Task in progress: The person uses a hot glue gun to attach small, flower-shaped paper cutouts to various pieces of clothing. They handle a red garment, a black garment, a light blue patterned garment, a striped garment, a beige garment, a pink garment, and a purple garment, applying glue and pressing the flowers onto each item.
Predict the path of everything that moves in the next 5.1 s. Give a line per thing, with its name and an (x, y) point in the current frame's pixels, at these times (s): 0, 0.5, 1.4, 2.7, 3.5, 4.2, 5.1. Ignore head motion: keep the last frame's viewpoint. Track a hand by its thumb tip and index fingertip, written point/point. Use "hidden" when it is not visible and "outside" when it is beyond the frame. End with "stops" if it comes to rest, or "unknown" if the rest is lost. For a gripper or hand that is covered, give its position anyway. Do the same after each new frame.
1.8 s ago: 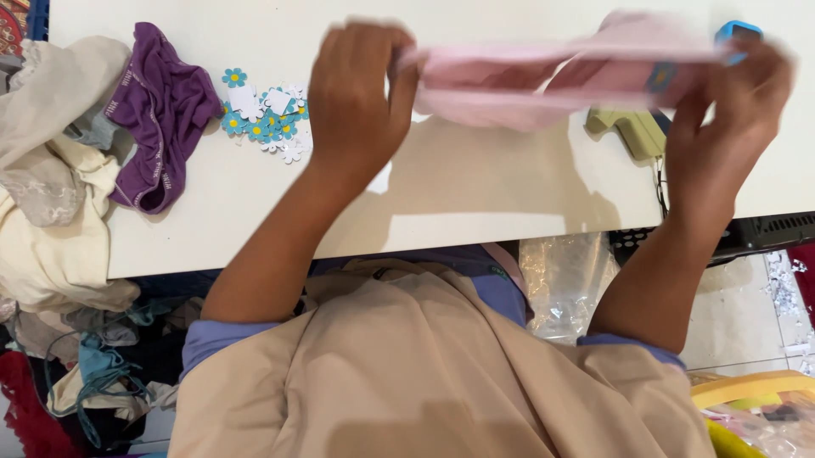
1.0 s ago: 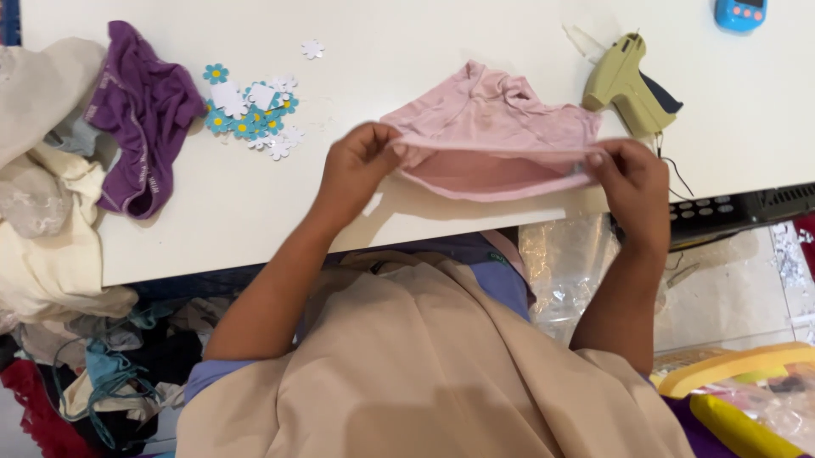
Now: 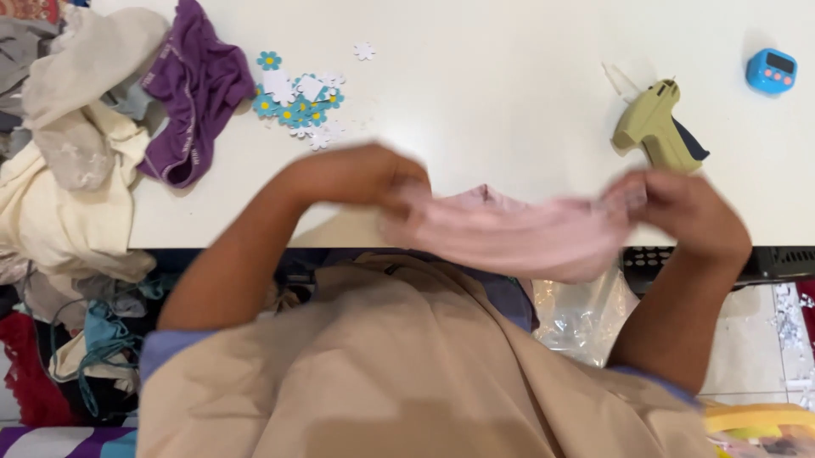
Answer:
purple underwear: (194, 95) (194, 95) (184, 116) (520, 178) (512, 195) (524, 139) (506, 185)
left hand: (404, 200)/(417, 198) (370, 36)/(383, 40) (199, 180)/(193, 178) (474, 245)/(465, 231) (476, 169)/(477, 124) (447, 49)/(427, 51) (467, 168)/(476, 175)
right hand: (624, 206)/(615, 195) outside (336, 174)/(328, 156) (629, 171)/(618, 155) (594, 141)/(583, 136) (652, 135)/(649, 111) (529, 170)/(534, 150)

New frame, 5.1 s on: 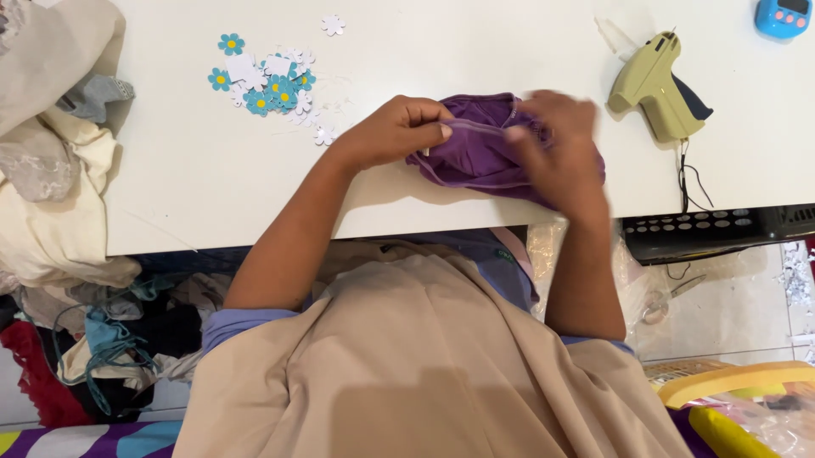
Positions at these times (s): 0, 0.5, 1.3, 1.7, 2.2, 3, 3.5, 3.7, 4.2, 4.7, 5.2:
purple underwear: (490, 150) (503, 154) (507, 152) (532, 149) (538, 158) (548, 166) (556, 171) (555, 161) stops
olive green tagging gun: (657, 87) (657, 87) (687, 90) (495, 149) (488, 150) (485, 147) (497, 131) (495, 120) (495, 124) stops
left hand: (447, 134)/(457, 142) (440, 126)/(445, 130) (432, 110)/(435, 119) (428, 107)/(432, 113) (420, 100)/(423, 106) (436, 106)/(436, 101) (440, 126)/(439, 100) (356, 61)/(362, 52) (285, 93)/(279, 70) (288, 93)/(281, 74) (280, 76)/(279, 84)
right hand: (513, 133)/(518, 110) (485, 123)/(486, 124) (661, 125)/(655, 83) (497, 178)/(466, 158) (488, 178)/(460, 161) (476, 179)/(453, 144) (489, 164)/(472, 128) (478, 152)/(476, 115) (480, 154)/(472, 119) (480, 158)/(468, 128) (479, 158)/(466, 128)

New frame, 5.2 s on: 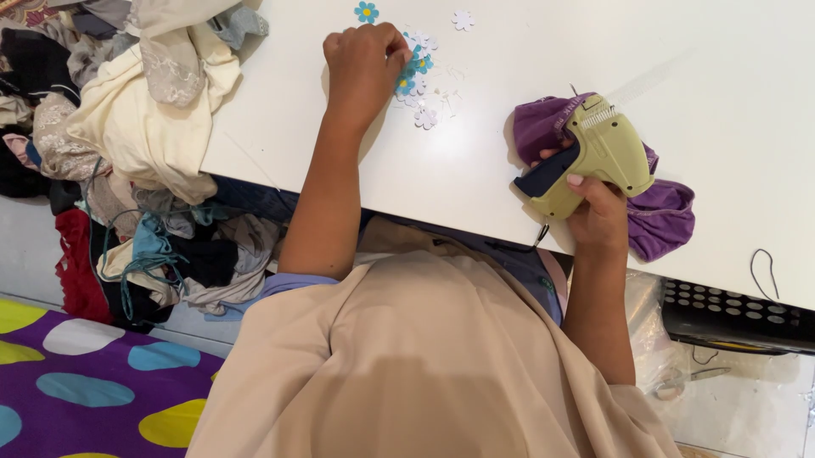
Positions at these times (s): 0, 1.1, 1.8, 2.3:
left hand: (403, 51)/(401, 58) (541, 76)/(534, 95) (543, 96)/(541, 93) (545, 99)/(544, 99)

